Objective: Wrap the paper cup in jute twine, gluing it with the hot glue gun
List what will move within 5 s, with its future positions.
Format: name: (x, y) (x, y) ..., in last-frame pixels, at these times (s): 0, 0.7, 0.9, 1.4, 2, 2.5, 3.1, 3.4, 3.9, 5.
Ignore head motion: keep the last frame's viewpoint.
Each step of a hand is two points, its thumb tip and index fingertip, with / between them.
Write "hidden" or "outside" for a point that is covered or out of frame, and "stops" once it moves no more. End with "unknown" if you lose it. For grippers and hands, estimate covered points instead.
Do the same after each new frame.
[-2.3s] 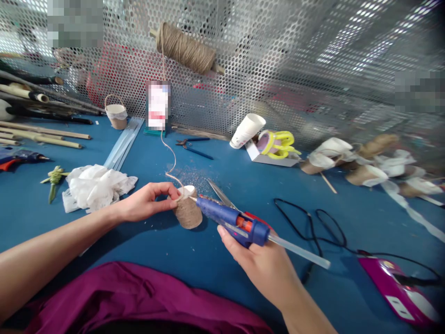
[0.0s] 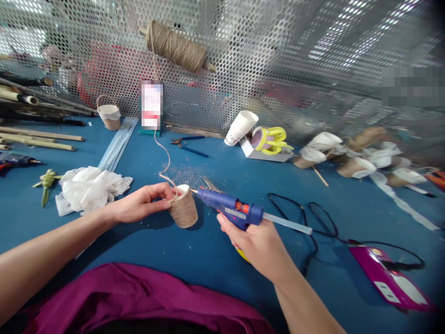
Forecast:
twine-wrapped paper cup: (183, 208) (184, 208) (184, 209) (182, 210) (183, 208) (183, 207) (183, 204) (182, 206) (182, 216) (185, 228)
blue hot glue gun: (233, 209) (232, 217) (230, 220) (223, 222) (232, 212) (229, 206) (241, 172) (228, 171) (227, 177) (227, 177)
strand of jute twine: (167, 152) (167, 152) (167, 152) (167, 152) (167, 152) (167, 152) (167, 152) (167, 152) (161, 154) (176, 138)
left hand: (175, 202)/(168, 205) (174, 202)/(169, 204) (175, 202)/(169, 205) (174, 203)/(168, 205) (173, 203)/(167, 205) (174, 203)/(168, 206) (174, 198)/(166, 202) (174, 201)/(167, 204) (177, 207)/(170, 208) (173, 213)/(167, 214)
right hand: (221, 215)/(224, 232) (217, 224)/(215, 231) (217, 226)/(213, 231) (211, 229)/(210, 230) (219, 220)/(219, 233) (217, 213)/(221, 228) (235, 172)/(233, 181) (223, 170)/(225, 173) (185, 185)/(189, 190) (198, 193)/(203, 200)

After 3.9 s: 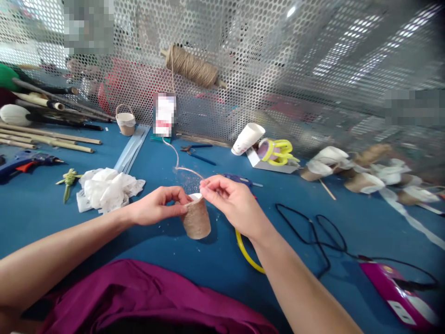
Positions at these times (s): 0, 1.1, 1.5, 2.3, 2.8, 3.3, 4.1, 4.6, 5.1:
twine-wrapped paper cup: (196, 218) (199, 229) (201, 233) (194, 233) (193, 229) (195, 235) (197, 212) stops
blue hot glue gun: (239, 181) (239, 181) (239, 181) (239, 181) (239, 181) (239, 181) (241, 181) (250, 207) (238, 221)
strand of jute twine: (177, 160) (192, 146) (191, 147) (187, 151) (189, 147) (188, 151) (183, 156) stops
left hand: (192, 210)/(184, 211) (190, 214)/(183, 215) (189, 214)/(183, 214) (195, 217)/(191, 218) (194, 216)/(190, 217) (194, 220)/(190, 222) (190, 206)/(184, 208) stops
right hand: (200, 189)/(202, 194) (211, 197)/(216, 204) (215, 199)/(220, 206) (200, 208)/(205, 214) (200, 208)/(208, 215) (197, 213)/(203, 221) (240, 183)/(242, 179) (234, 216)/(230, 220) (225, 229)/(228, 245)

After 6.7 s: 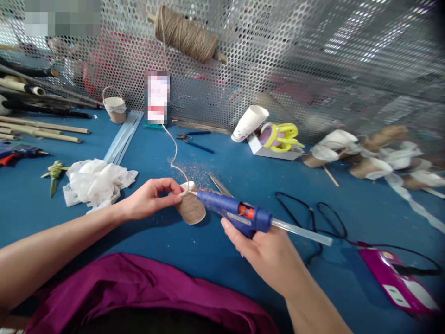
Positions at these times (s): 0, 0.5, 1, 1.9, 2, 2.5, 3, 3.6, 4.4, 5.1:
blue hot glue gun: (238, 212) (242, 207) (242, 205) (238, 216) (239, 216) (240, 213) (234, 216) (241, 203) (249, 168) (238, 171)
right hand: (225, 220)/(230, 236) (229, 215)/(239, 239) (230, 213)/(241, 236) (224, 222)/(222, 228) (224, 223)/(221, 226) (225, 220)/(231, 238) (220, 224)/(217, 226) (229, 211)/(235, 230) (239, 169)/(238, 178) (191, 181)/(189, 185)

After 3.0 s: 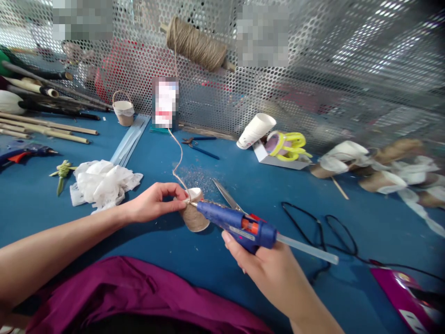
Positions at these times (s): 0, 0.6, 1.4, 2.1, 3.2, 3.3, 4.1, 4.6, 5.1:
twine-wrapped paper cup: (195, 213) (195, 211) (194, 213) (193, 220) (194, 233) (194, 230) (196, 237) (198, 245) (196, 234)
blue hot glue gun: (241, 226) (247, 213) (256, 177) (244, 180) stops
strand of jute twine: (181, 148) (181, 148) (181, 148) (181, 149) (188, 139) (181, 141) (202, 133) (206, 125) (203, 126)
left hand: (186, 203)/(182, 206) (186, 203)/(183, 205) (187, 203)/(181, 206) (187, 209)/(183, 211) (188, 218)/(184, 220) (188, 215)/(184, 217) (189, 219)/(185, 219) (187, 219)/(183, 221) (184, 228)/(189, 211)
right hand: (225, 233)/(221, 234) (234, 220)/(240, 240) (245, 177)/(243, 186) (196, 187)/(194, 191) (194, 191)/(193, 198) (200, 191)/(203, 199) (212, 204)/(221, 211) (218, 213)/(228, 218) (211, 209)/(225, 213)

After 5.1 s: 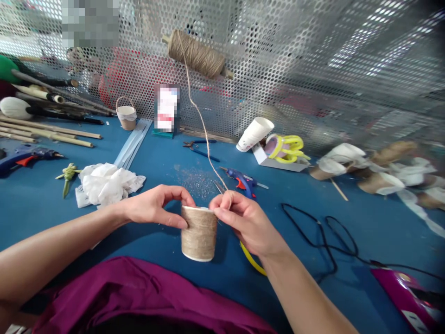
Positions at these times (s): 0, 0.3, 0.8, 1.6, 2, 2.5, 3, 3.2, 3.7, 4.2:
twine-wrapped paper cup: (199, 234) (192, 235) (189, 232) (191, 233) (193, 223) (191, 213) (192, 210) stops
blue hot glue gun: (244, 181) (244, 181) (244, 181) (244, 181) (244, 181) (245, 180) (257, 208) (248, 216) (239, 224) (244, 223)
strand of jute twine: (204, 130) (199, 133) (197, 135) (196, 134) (186, 141) stops
left hand: (187, 227)/(192, 212) (197, 224)/(192, 221) (192, 221)/(188, 219) (193, 218)/(191, 221) (193, 212)/(189, 214) (188, 206)/(183, 209) (186, 203)/(183, 204) stops
right hand: (213, 209)/(227, 213) (203, 213)/(214, 219) (200, 214)/(209, 220) (200, 216)/(209, 225) (231, 184)/(231, 181) (244, 186)/(248, 183) (236, 219)/(234, 219) (230, 225)/(229, 231) (224, 232)/(223, 234) (226, 232)/(227, 235)

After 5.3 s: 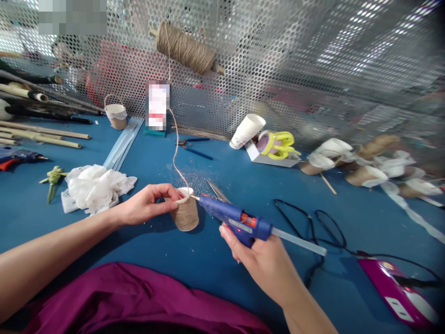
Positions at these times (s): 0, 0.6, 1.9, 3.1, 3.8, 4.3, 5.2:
right hand: (222, 228)/(226, 241) (223, 221)/(228, 234) (219, 233)/(218, 234) (225, 229)/(222, 234) (226, 222)/(228, 234) (224, 229)/(225, 240) (225, 224)/(227, 234)

